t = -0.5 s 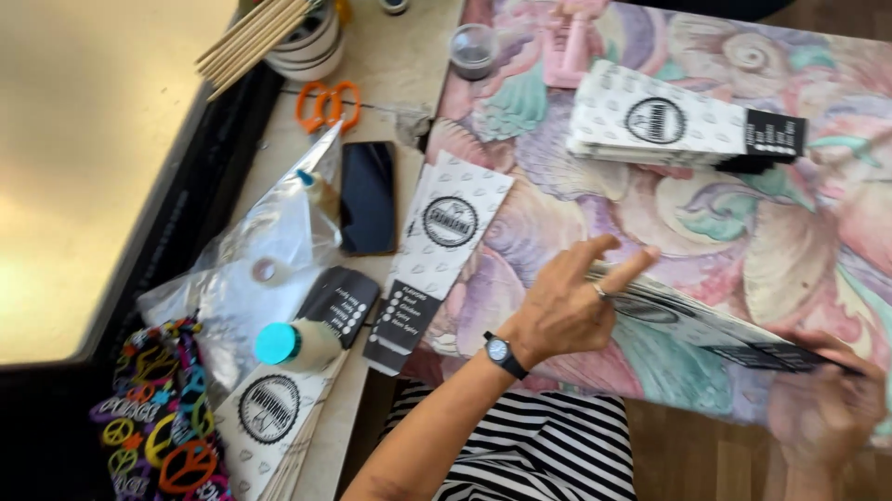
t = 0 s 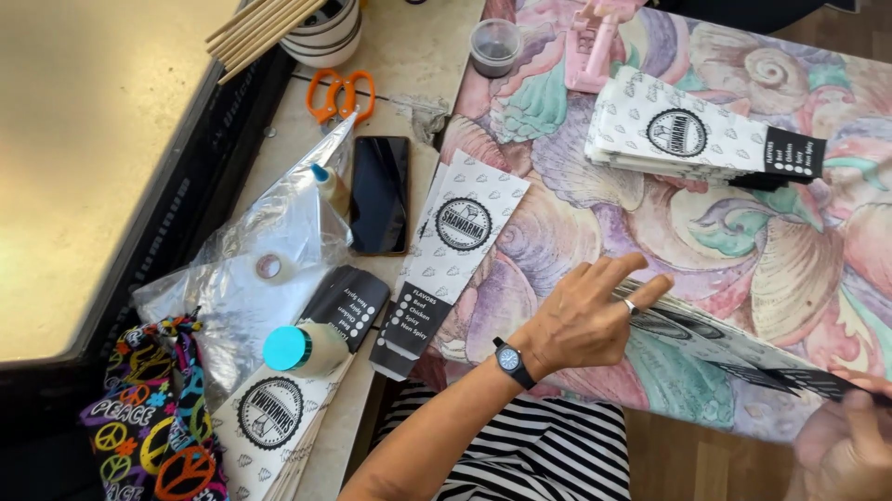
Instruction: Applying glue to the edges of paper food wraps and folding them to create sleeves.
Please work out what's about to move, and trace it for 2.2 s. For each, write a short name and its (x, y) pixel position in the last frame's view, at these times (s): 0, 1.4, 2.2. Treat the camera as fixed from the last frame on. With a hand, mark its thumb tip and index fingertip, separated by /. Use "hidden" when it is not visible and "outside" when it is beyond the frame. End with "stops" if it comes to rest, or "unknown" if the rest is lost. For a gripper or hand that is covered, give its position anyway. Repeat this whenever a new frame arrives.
stack of black-and-white paper wraps: (746, 348) (728, 346) (700, 323)
left hand: (619, 299)/(663, 279) (630, 314)/(665, 268) (643, 317)/(643, 259)
right hand: (852, 396)/(863, 384) (827, 413)/(857, 396) (852, 407)/(838, 355)

